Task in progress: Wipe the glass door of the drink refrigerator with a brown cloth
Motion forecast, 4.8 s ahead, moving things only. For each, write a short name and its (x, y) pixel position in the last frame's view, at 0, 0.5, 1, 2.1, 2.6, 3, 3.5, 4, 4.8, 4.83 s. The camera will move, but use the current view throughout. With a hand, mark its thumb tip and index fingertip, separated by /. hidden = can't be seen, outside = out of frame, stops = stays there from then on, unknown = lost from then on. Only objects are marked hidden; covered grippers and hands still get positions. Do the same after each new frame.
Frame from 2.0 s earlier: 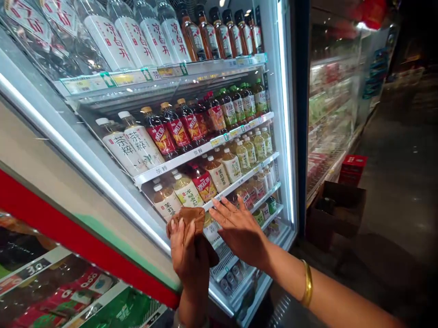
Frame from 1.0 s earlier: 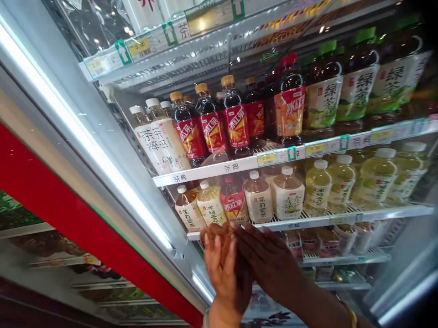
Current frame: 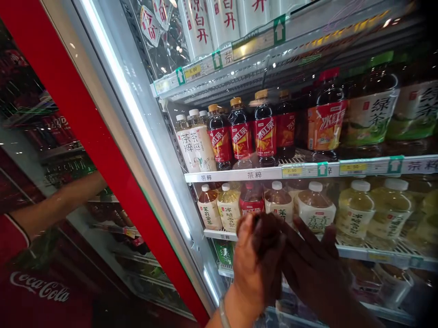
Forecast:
brown cloth: (266, 239) (286, 232) (274, 230) (288, 224) (371, 244) (431, 234) outside outside outside outside
left hand: (260, 247)/(269, 233) (277, 239)/(288, 224) (269, 234)/(279, 218) (296, 235)/(307, 215) (361, 253)/(403, 235) (413, 249)/outside outside outside unknown
right hand: (282, 254)/(270, 234) (302, 233)/(304, 209) (301, 232)/(297, 211) (340, 241)/(316, 225) (409, 244)/(386, 220) outside outside outside outside outside

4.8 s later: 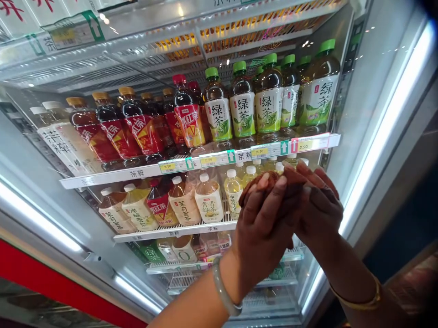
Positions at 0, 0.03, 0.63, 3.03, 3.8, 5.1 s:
brown cloth: (281, 191) (279, 190) (282, 179) outside (400, 141) (396, 207)
left hand: (283, 212)/(307, 195) (287, 213)/(310, 195) (294, 199)/(314, 178) outside outside (370, 245)/(416, 213)
right hand: (288, 196)/(277, 183) (288, 196)/(276, 184) (311, 187)/(308, 170) outside (426, 132)/outside (360, 205)/(411, 190)

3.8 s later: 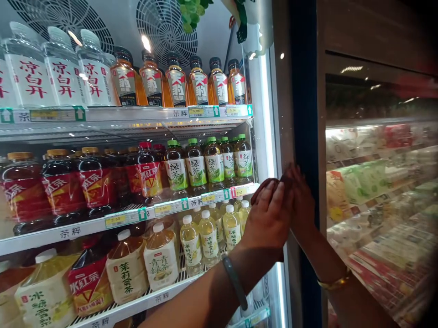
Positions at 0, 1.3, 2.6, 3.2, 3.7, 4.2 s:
brown cloth: (272, 193) (286, 235) (249, 286) (255, 290) (236, 297) (196, 326)
left hand: (287, 205)/(293, 186) (276, 268)/(284, 237) (242, 293)/(241, 261) (217, 308)/(220, 271) (181, 325)/(189, 287) outside/(156, 308)
right hand: (285, 187)/(286, 168) (275, 237)/(293, 221) (258, 289)/(254, 273) (254, 299)/(253, 281) (234, 304)/(234, 288) outside/(185, 325)

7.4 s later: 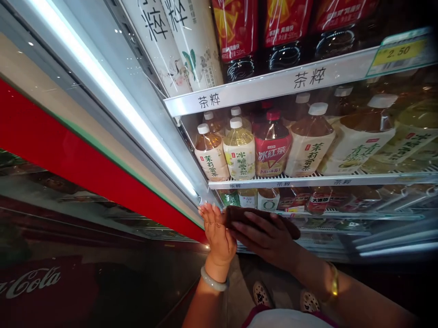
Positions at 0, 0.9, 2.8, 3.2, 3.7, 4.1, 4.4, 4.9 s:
brown cloth: (260, 221) (280, 231) hidden hidden hidden hidden (326, 249) (331, 249)
left hand: (226, 224)/(216, 208) (256, 231)/(255, 216) unknown
right hand: (248, 234)/(231, 233) (272, 238)/(256, 238) unknown

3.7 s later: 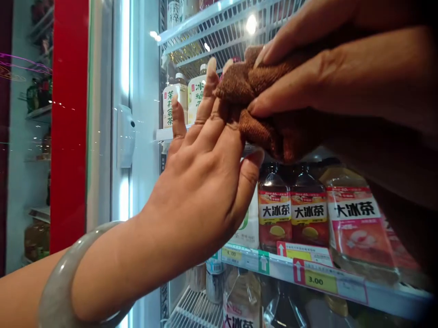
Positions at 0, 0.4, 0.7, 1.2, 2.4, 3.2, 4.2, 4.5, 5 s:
left hand: (255, 159)/(252, 135) (260, 156)/(258, 113) (262, 157)/(261, 105) (297, 184)/(305, 99) outside unknown

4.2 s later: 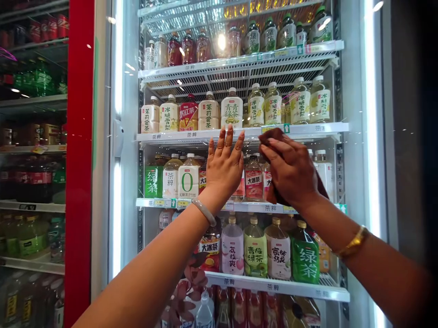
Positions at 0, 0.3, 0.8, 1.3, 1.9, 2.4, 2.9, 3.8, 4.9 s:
brown cloth: (275, 150) (299, 144) (315, 152) (313, 160) (313, 142) (348, 141) (370, 151) (379, 164) (371, 202)
left hand: (244, 155)/(246, 133) (274, 152)/(275, 128) (277, 154)/(278, 130) (277, 154)/(280, 130) (277, 154)/(279, 129) (303, 156)/(313, 130) (311, 159)/(319, 133) (354, 189)/(367, 164) (346, 219)/(354, 190)
right hand: (277, 156)/(267, 141) (292, 152)/(286, 136) (310, 158)/(303, 140) (313, 167)/(305, 150) (313, 158)/(302, 144) (339, 149)/(331, 133) (365, 154)/(359, 137) (382, 168)/(378, 151) (370, 218)/(365, 203)

